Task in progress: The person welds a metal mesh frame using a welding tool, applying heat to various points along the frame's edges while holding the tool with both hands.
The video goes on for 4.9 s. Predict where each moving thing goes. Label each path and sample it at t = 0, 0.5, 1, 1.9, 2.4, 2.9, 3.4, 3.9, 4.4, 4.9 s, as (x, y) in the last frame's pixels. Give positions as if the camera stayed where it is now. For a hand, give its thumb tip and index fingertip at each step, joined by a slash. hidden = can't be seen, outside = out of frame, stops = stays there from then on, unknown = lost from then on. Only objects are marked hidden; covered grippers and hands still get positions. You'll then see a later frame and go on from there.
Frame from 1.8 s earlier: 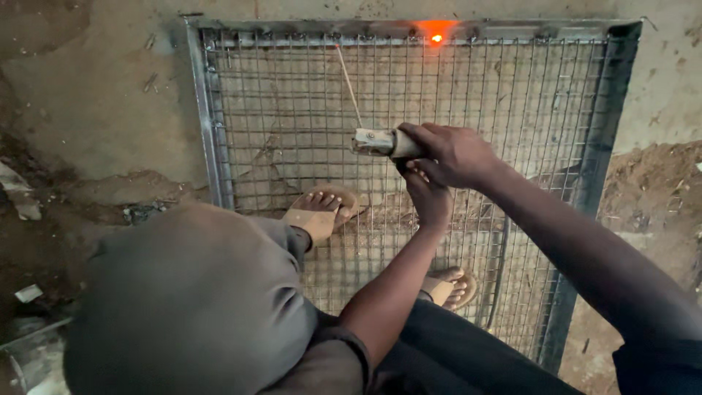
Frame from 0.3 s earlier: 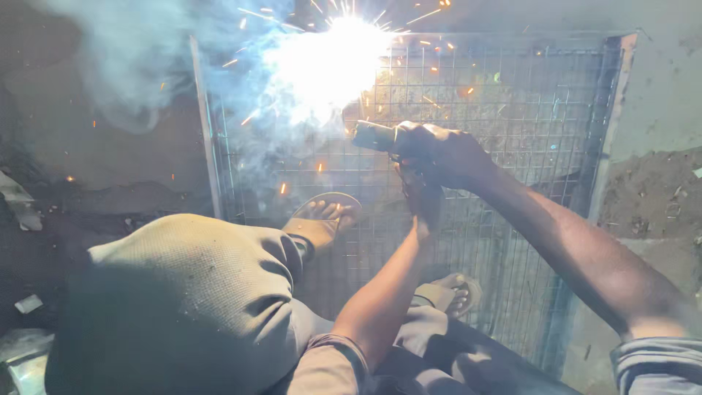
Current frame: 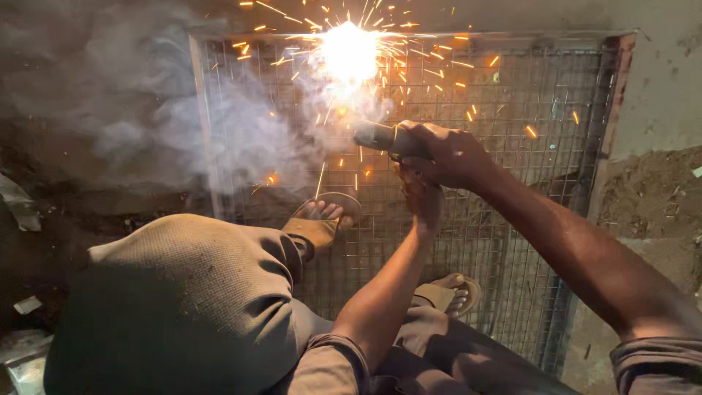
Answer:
welding electrode holder with rod: (388, 138) (388, 136) (339, 138) (309, 132) (301, 134) (304, 133) (301, 130) (302, 131) (304, 139) (400, 45)
left hand: (429, 170)/(402, 160) (428, 168)/(403, 155) (378, 154)/(372, 143) (333, 161)/(328, 146) (324, 162)/(321, 144) (358, 225)/(350, 205) (330, 164)/(323, 151) (331, 153)/(330, 140) (331, 159)/(333, 147) (379, 107)/(362, 79)
right hand: (406, 162)/(404, 126) (409, 159)/(407, 125) (362, 169)/(354, 116) (326, 149)/(325, 139) (320, 159)/(314, 119) (321, 153)/(312, 119) (323, 152)/(316, 116) (323, 150)/(315, 118) (321, 161)/(319, 123) (379, 90)/(401, 24)

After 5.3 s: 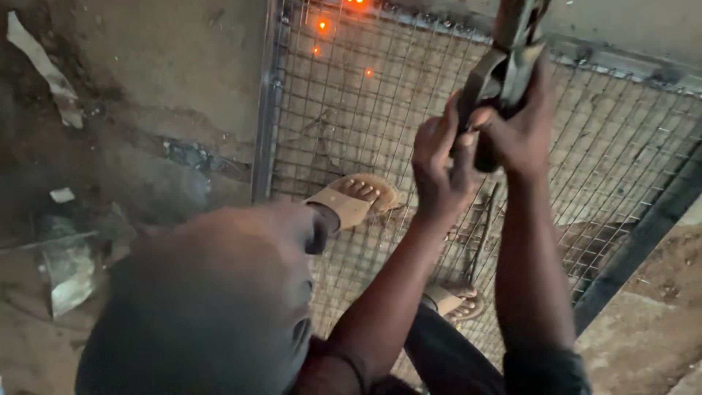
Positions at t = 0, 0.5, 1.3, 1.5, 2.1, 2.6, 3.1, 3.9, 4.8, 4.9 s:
welding electrode holder with rod: (509, 64) (374, 140) (340, 118) (324, 119) (313, 117) (314, 116) (304, 86) (362, 71) (323, 71) (308, 75)
left hand: (468, 133)/(452, 93) (345, 197)/(338, 175) (295, 158)/(295, 130) (278, 155)/(278, 131) (270, 147)/(279, 143) (277, 158)/(276, 138) (276, 138)/(272, 138) (348, 331)/(344, 299) (410, 357)/(395, 316) (406, 355)/(385, 319)
right hand: (473, 119)/(510, 46) (339, 174)/(394, 143) (301, 137)/(348, 127) (288, 139)/(341, 130) (277, 141)/(300, 132) (275, 135)/(305, 126) (263, 114)/(310, 102) (342, 53)/(354, 57) (296, 95)/(330, 74) (277, 110)/(318, 84)

